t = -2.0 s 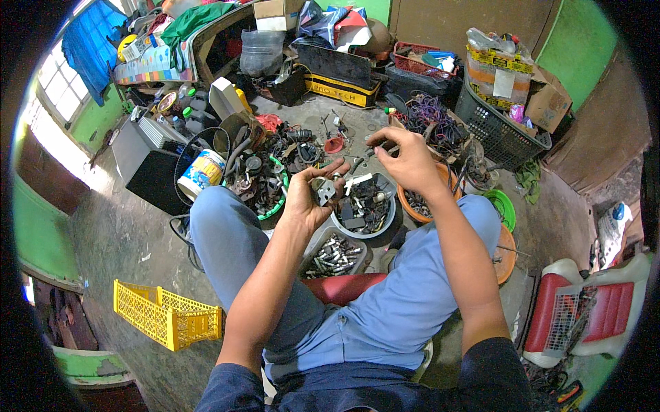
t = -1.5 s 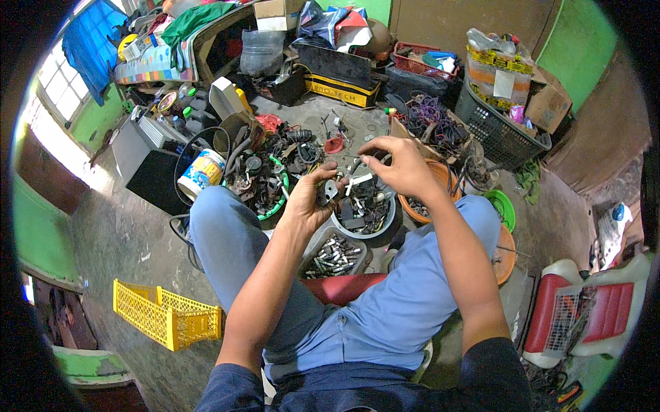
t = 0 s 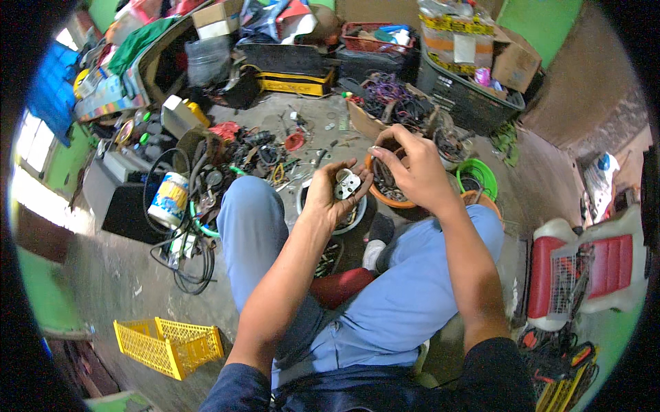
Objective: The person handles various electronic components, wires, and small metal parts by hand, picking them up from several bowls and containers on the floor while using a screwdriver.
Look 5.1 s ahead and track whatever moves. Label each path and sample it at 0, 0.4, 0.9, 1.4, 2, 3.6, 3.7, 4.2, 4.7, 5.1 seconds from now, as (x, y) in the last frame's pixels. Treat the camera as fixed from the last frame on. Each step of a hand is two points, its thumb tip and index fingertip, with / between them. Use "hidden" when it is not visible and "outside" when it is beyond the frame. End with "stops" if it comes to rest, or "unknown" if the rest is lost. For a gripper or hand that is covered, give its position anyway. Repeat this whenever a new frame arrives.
gray metal plate with holes: (350, 184) (387, 195) (404, 201) (404, 200) (388, 170) hidden hidden hidden hidden hidden
small silver metal piece: (371, 150) (466, 160) hidden hidden hidden hidden hidden hidden hidden hidden
small white round cap: (343, 175) (386, 190) (396, 200) (402, 198) (349, 187) stops
long thick black cable: hidden (422, 160) (422, 160) (422, 160) (422, 160) (422, 160) (422, 160) (422, 160) (424, 151) (418, 141)
left hand: (340, 163)/(353, 159) (391, 175)/(399, 174) (411, 177)/(421, 183) (412, 176)/(417, 186) (342, 175)/(344, 162) (315, 202)/(321, 197) (323, 202)/(330, 196) (339, 207)/(347, 203) (360, 189)/(367, 187) (356, 187)/(363, 185)
right hand: (380, 152)/(383, 143) (467, 163)/(469, 154) (489, 198)/(492, 195) (443, 192)/(445, 180) (386, 175)/(391, 168) (382, 182)/(386, 175) (382, 182)/(396, 164) (380, 186)/(386, 180) (415, 163)/(419, 163) (414, 149)/(416, 149)

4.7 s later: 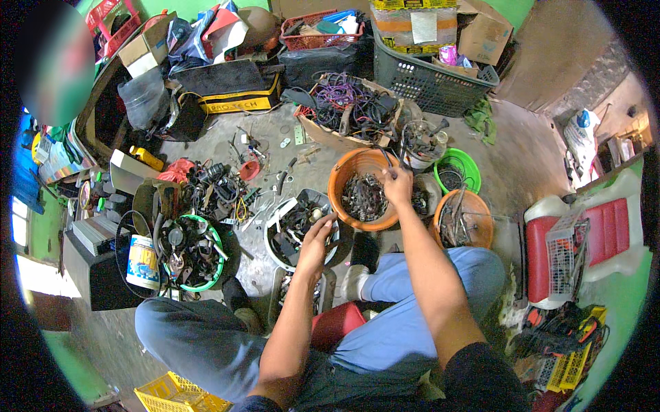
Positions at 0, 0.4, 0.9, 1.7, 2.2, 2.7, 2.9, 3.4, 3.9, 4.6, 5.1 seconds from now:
long thick black cable: (392, 158) (384, 150) (367, 73) (346, 82) (349, 90) (360, 114) stops
short black rubber hose: hidden hidden hidden (379, 200) (379, 200) (379, 200) (379, 200) (381, 194) (400, 150) (372, 148) hidden
left hand: (327, 224)/(335, 216) (322, 223)/(330, 217) (338, 184)/(343, 179) (361, 112)/(346, 88) (355, 109)/(344, 87) (338, 118)/(330, 111) (335, 138)/(329, 136) (358, 198)/(356, 191) (355, 186)/(347, 160) (361, 158)/(345, 127) (355, 161)/(346, 127)
right hand: (384, 172)/(389, 170) (380, 159)/(383, 157) (396, 40)/(395, 45) (371, 89)/(370, 83) (358, 102)/(360, 86) (382, 116)/(378, 105) (378, 168)/(375, 163) (383, 206)/(381, 207) (397, 152)/(398, 147) (377, 154)/(376, 142) (383, 142)/(382, 130)

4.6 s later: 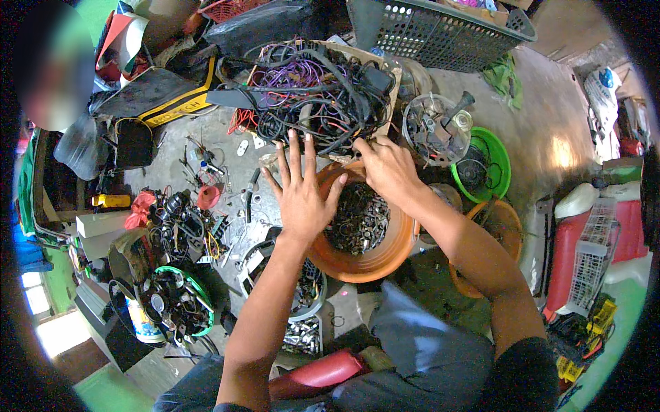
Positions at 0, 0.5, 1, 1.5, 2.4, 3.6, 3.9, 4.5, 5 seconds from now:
black rectangular plastic housing: hidden hidden hidden hidden (212, 236) (212, 236) (212, 236) (210, 252) (222, 254)
left hand: (343, 176)/(307, 135) (334, 181)/(308, 135) (222, 232)/(189, 197) (199, 274)/(184, 269) (213, 261)/(216, 269) (214, 275)/(218, 272) (227, 279)/(227, 279) (210, 262)/(209, 253) (204, 264)/(207, 250)
right hand: (367, 162)/(363, 143) (374, 156)/(369, 136) (265, 204)/(249, 198) (217, 217)/(213, 210) (190, 206)/(186, 187) (220, 200)/(225, 199) (207, 211)/(207, 205) (202, 237)/(204, 235) (221, 233)/(221, 239)

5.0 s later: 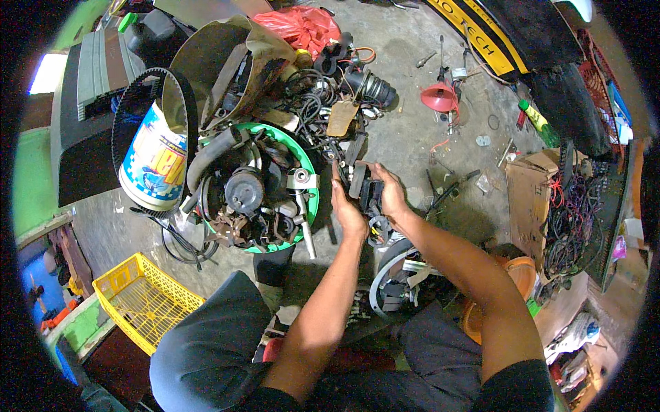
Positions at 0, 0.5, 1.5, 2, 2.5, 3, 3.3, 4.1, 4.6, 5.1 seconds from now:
oval rubber exhaust hanger: (359, 180) (362, 196) (306, 406) outside outside outside outside outside outside outside
black rectangular plastic housing: (373, 197) (389, 203) hidden hidden hidden hidden hidden hidden hidden hidden
handful of small metal fittings and connectors: (348, 177) (356, 170) (406, 242) (411, 340) (418, 374) (425, 375) (406, 374) (360, 350) (381, 354) (390, 357)
small dark cylindrical part: hidden hidden hidden hidden hidden (460, 403) (471, 407) (470, 330) (450, 307) hidden
left hand: (333, 179)/(340, 161) (344, 170)/(360, 159) (344, 212)/(371, 192) (348, 303)/(396, 292) (376, 350)/(421, 351) (394, 353)/(441, 351) (371, 351)/(422, 353) (304, 325)/(357, 323) (337, 332)/(384, 324) (350, 330)/(402, 330)
right hand: (376, 164)/(359, 163) (398, 167)/(374, 165) (428, 359)/(440, 338) outside (429, 390)/(446, 384) (462, 405)/(482, 399) outside/(482, 391) (445, 343)/(460, 325) (439, 320)/(450, 308) (428, 333)/(440, 315)

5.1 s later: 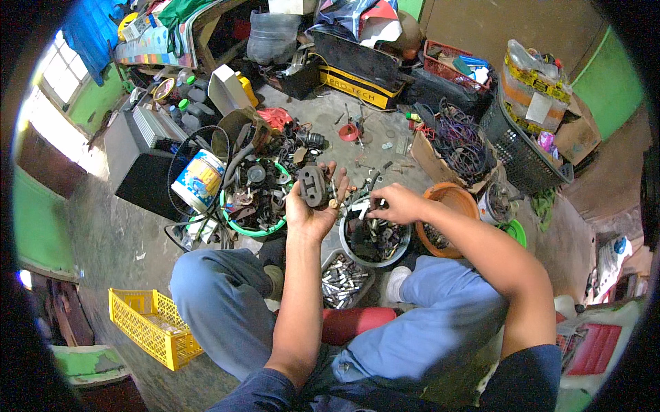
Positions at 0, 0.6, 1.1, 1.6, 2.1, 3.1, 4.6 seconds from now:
oval rubber exhaust hanger: (312, 186) (321, 189) (319, 200) (308, 169) (313, 189) (323, 199) (391, 132)
handful of small metal fittings and connectors: (332, 195) (338, 195) (342, 202) (330, 183) (330, 207) (335, 222) (317, 202)
thin metal pin: hidden hidden (357, 187) (404, 140) (395, 148) (372, 191) hidden
left hand: (304, 178)/(323, 163) (310, 179)/(327, 167) (312, 190)/(329, 176) (299, 157)/(320, 145) (304, 177)/(327, 171) (314, 183)/(339, 182) (310, 180)/(327, 182)
right hand: (372, 217)/(375, 206) (343, 209)/(343, 191) (361, 176)/(365, 168) (425, 126)/(421, 129) (401, 151)/(401, 142) (379, 192)/(380, 182) (406, 157)/(423, 134)

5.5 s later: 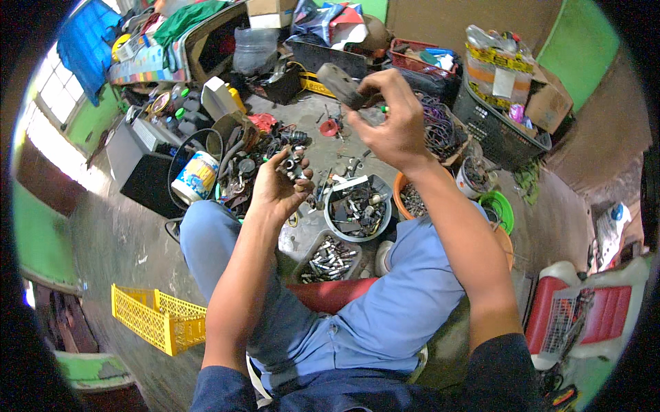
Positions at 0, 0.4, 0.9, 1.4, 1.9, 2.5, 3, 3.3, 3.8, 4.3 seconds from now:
oval rubber exhaust hanger: (342, 85) (364, 97) (497, 130) (487, 187) (479, 184) hidden hidden hidden hidden hidden
handful of small metal fittings and connectors: (293, 167) (319, 160) (395, 166) (436, 175) (433, 175) (406, 145) (341, 131) (299, 150) (289, 159) (291, 158)
left hand: (286, 148)/(299, 151) (315, 141)/(328, 144) (396, 146)/(402, 153) (440, 159)/(443, 164) (437, 159)/(441, 164) (408, 129)/(413, 133) (332, 107)/(340, 110) (290, 128)/(295, 126) (292, 139)/(300, 142) (299, 141)/(304, 146)
right hand: (355, 111)/(366, 84) (373, 107)/(391, 94) (498, 134)/(505, 135) (488, 193)/(495, 188) (485, 191)/(489, 185) (416, 188)/(413, 177) (380, 157)/(381, 155) (352, 135)/(354, 136) (314, 115)/(309, 116) (319, 104)/(313, 104)

